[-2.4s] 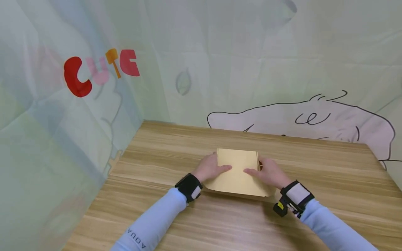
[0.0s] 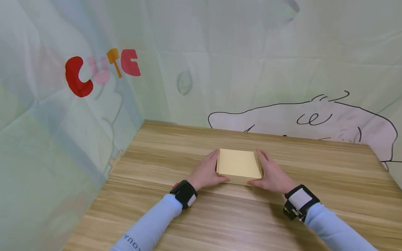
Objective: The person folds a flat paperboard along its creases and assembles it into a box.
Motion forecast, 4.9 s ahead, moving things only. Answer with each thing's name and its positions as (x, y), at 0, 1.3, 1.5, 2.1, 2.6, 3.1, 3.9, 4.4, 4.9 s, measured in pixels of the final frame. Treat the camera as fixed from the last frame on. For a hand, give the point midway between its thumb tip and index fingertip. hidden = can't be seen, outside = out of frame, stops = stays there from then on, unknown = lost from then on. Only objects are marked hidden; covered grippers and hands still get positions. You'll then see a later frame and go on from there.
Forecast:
left hand: (229, 163) (230, 162) (229, 158) (229, 150) (227, 151) (235, 154) (236, 159) (235, 160) (231, 159)
right hand: (256, 165) (261, 159) (263, 158) (264, 157) (263, 157) (261, 152) (259, 165) (259, 166) (261, 167)

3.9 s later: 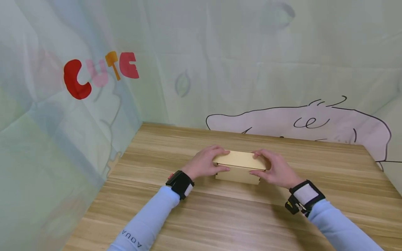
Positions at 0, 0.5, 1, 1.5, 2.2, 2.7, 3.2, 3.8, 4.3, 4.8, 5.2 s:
left hand: (233, 161) (233, 161) (229, 160) (226, 161) (226, 159) (226, 156) (227, 150) (227, 145) stops
right hand: (256, 166) (256, 167) (258, 168) (261, 168) (263, 165) (263, 161) (266, 153) (267, 146) stops

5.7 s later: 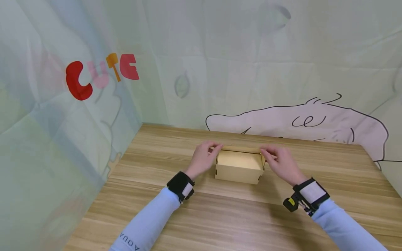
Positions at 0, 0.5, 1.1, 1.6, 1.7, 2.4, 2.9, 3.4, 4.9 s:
right hand: (264, 149) (263, 157) (263, 151) (260, 152) (260, 152) (259, 156) (259, 155) (257, 155) (256, 160)

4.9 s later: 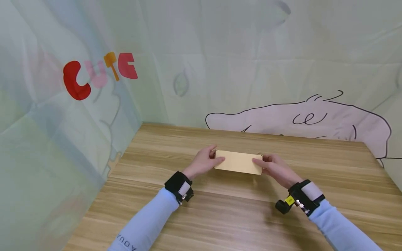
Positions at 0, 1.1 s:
left hand: (225, 150) (221, 161)

